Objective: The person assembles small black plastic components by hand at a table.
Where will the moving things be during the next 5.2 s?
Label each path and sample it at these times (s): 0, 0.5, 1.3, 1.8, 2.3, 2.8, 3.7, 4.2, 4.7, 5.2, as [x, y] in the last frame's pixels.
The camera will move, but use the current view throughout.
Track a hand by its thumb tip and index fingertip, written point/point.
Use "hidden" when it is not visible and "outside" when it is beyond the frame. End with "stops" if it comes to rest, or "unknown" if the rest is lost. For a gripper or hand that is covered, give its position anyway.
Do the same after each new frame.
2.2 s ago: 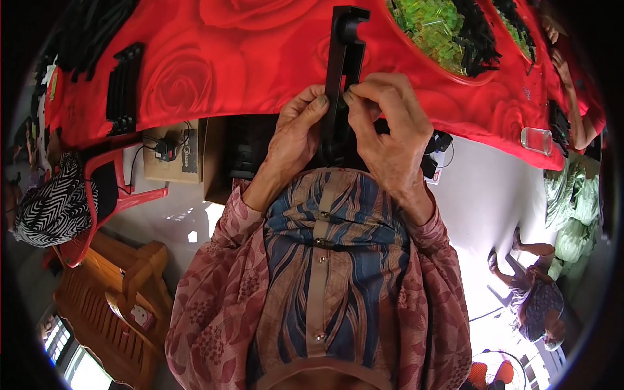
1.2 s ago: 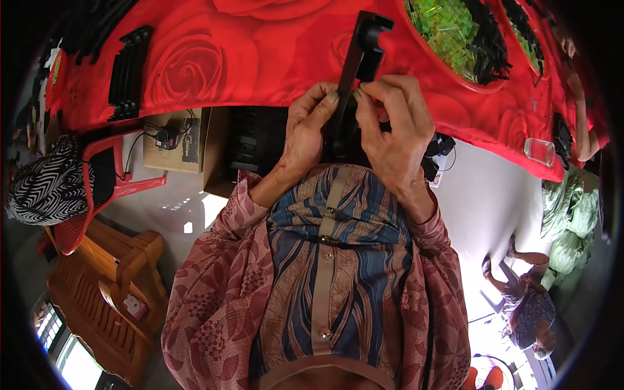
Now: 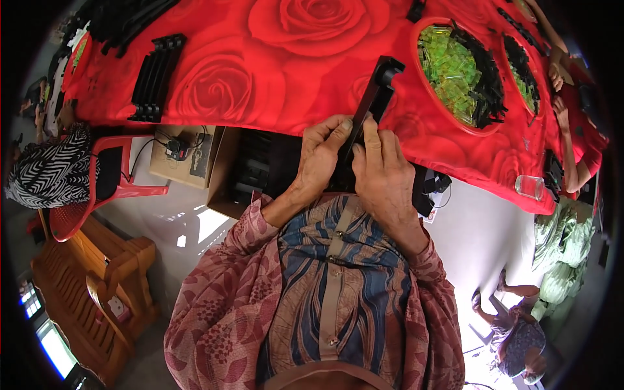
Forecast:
long black plastic bracket: [363, 119] [380, 155] [374, 130] [374, 124] [372, 121] [373, 122] [376, 123] [374, 125] [380, 119] [379, 118]
small yellow-green level vial: hidden [374, 161] [374, 130] hidden hidden hidden hidden hidden hidden [378, 122]
left hand: [346, 122]/[361, 124] [359, 145]/[373, 155] [350, 125]/[349, 114] [349, 131]/[351, 101] [344, 133]/[348, 96] [342, 132]/[347, 97] [337, 132]/[345, 103] [337, 134]/[342, 102] [340, 124]/[338, 81] [337, 124]/[329, 80]
right hand: [363, 148]/[370, 114] [410, 107]/[421, 81] [427, 119]/[435, 112] [377, 139]/[376, 114] [375, 134]/[370, 110] [380, 139]/[367, 112] [377, 149]/[367, 115] [374, 150]/[366, 116] [386, 138]/[381, 109] [396, 134]/[399, 110]

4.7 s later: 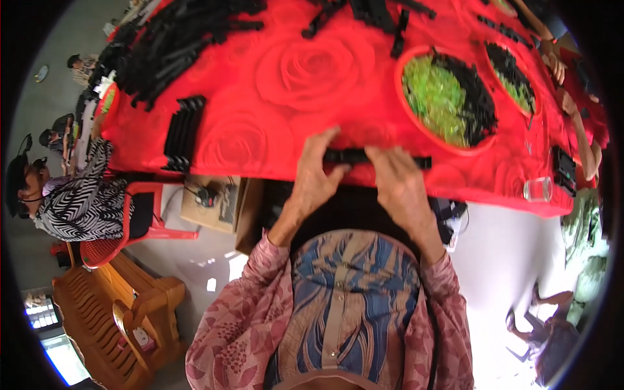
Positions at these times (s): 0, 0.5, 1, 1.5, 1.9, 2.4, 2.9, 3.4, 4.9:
long black plastic bracket: [376, 158] [375, 158] [374, 156] [379, 158] [377, 167] [362, 177] [352, 157] [340, 149] [340, 153]
small yellow-green level vial: hidden [374, 161] hidden hidden hidden [365, 178] [354, 158] hidden [343, 154]
left hand: [344, 167]/[336, 130] [342, 168]/[329, 130] [340, 165]/[333, 135] [336, 166]/[338, 144] [337, 178]/[340, 166] [348, 171]/[363, 168] [333, 157]/[352, 154] [320, 149]/[343, 148] [324, 151]/[345, 151]
right hand: [383, 175]/[374, 149] [391, 170]/[388, 148] [376, 177]/[370, 153] [376, 178]/[368, 157] [382, 192]/[378, 172] [371, 212]/[370, 200] [408, 194]/[408, 185] [477, 142]/[481, 137] [477, 130]/[478, 120]

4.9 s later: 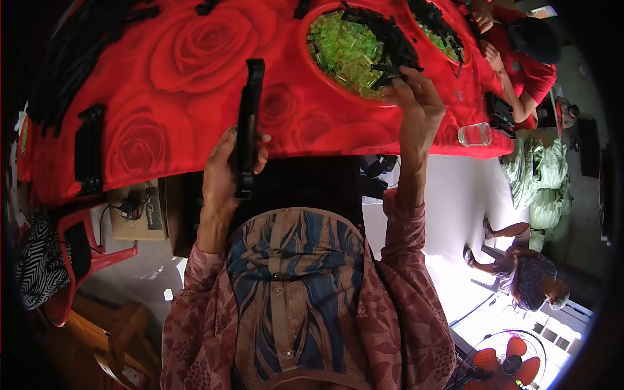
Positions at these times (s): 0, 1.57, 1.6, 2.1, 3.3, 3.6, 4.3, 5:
long black plastic bracket: [249, 128] [290, 164] [290, 164] [288, 163] [288, 151] [291, 150] [299, 158] [276, 159]
small yellow-green level vial: [252, 128] [292, 163] [292, 163] hidden hidden hidden hidden hidden
small black plastic cover strip: [387, 69] [291, 166] [291, 166] [287, 168] [288, 166] [290, 166] [298, 165] hidden
left hand: [230, 130]/[254, 125] [272, 159]/[288, 166] [273, 159]/[288, 167] [273, 157]/[287, 163] [281, 169]/[278, 159] [279, 169]/[279, 161] [286, 176]/[283, 173] [277, 166]/[276, 172]
right hand: [403, 81]/[404, 71] [298, 155]/[309, 156] [298, 155]/[309, 157] [300, 158]/[310, 158] [296, 154]/[302, 152] [299, 155]/[303, 153] [316, 109]/[302, 112] [274, 118]/[274, 123]

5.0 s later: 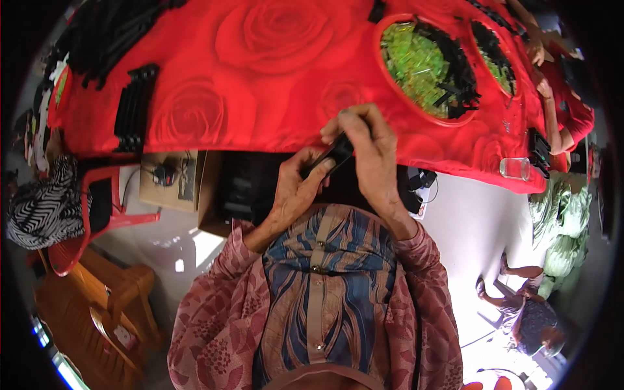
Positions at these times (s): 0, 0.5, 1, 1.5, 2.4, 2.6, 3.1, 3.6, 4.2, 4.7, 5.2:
long black plastic bracket: [333, 156] [334, 149] [355, 146] [340, 178] [339, 188] [337, 188] [347, 162] [329, 136] [335, 139] [325, 138] [334, 142]
small black plastic cover strip: hidden hidden hidden [339, 181] hidden hidden [342, 165] hidden hidden hidden hidden
left hand: [331, 163]/[327, 168] [325, 160]/[322, 168] [343, 161]/[346, 154] [325, 184]/[324, 180] [326, 195]/[326, 185] [326, 187]/[327, 182] [331, 173]/[337, 169] [328, 150]/[332, 149] [328, 151]/[330, 135] [316, 147]/[326, 130] [323, 144]/[330, 127]
right hand: [343, 116]/[341, 121] [327, 124]/[333, 131] [373, 95]/[364, 104] [352, 179]/[353, 165] [347, 191]/[350, 183] [347, 191]/[350, 185] [362, 147]/[358, 128] [365, 155]/[362, 144] [339, 174]/[340, 141] [330, 178]/[329, 142] [344, 151]/[337, 124]

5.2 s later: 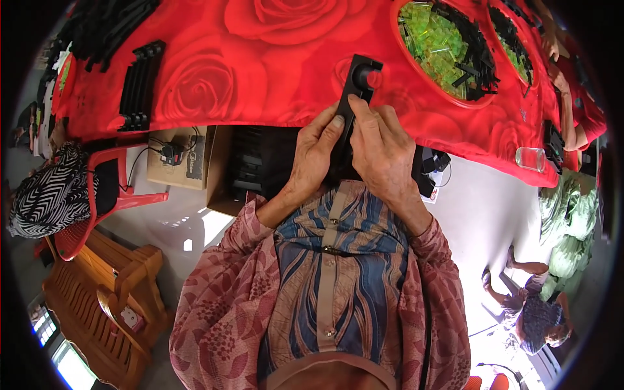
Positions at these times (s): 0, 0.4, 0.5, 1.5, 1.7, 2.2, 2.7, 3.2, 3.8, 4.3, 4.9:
long black plastic bracket: [350, 115] [349, 115] [348, 115] [314, 126] [327, 139] [348, 136] [361, 141] [364, 141] [346, 140] [307, 107] [332, 106]
left hand: [338, 117]/[345, 100] [340, 120]/[348, 104] [339, 120]/[348, 103] [341, 130]/[321, 108] [345, 168]/[341, 115] [352, 155]/[360, 122] [362, 155]/[370, 131] [361, 149]/[370, 129] [360, 167]/[361, 119] [278, 93]/[305, 80] [316, 98]/[339, 92]
right hand: [361, 124]/[354, 95] [362, 119]/[353, 94] [362, 118]/[353, 93] [364, 114]/[377, 90] [357, 119]/[374, 90] [363, 122]/[372, 92] [378, 122]/[384, 94] [381, 122]/[386, 91] [368, 124]/[381, 93] [384, 117]/[388, 100] [352, 119]/[352, 93]

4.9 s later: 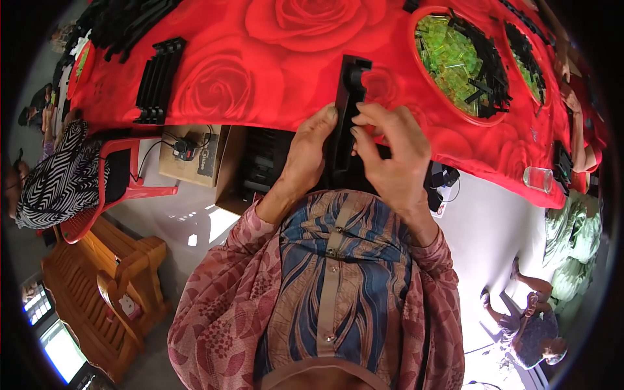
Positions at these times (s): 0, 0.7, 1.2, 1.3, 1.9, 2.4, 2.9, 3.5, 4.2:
long black plastic bracket: [345, 117] [356, 134] [358, 131] [358, 129] [370, 137] [371, 141] [338, 93] [331, 98] [320, 95]
left hand: [330, 108]/[352, 103] [346, 129]/[353, 117] [355, 130]/[357, 117] [358, 132]/[357, 117] [378, 151]/[380, 127] [366, 146]/[366, 118] [330, 104]/[339, 102] [323, 106]/[327, 110] [317, 105]/[322, 97]
right hand: [363, 131]/[365, 106] [368, 137]/[367, 117] [373, 132]/[371, 110] [374, 134]/[370, 111] [387, 133]/[386, 117] [385, 133]/[383, 123] [394, 133]/[393, 125] [384, 136]/[383, 126] [383, 141]/[380, 130]

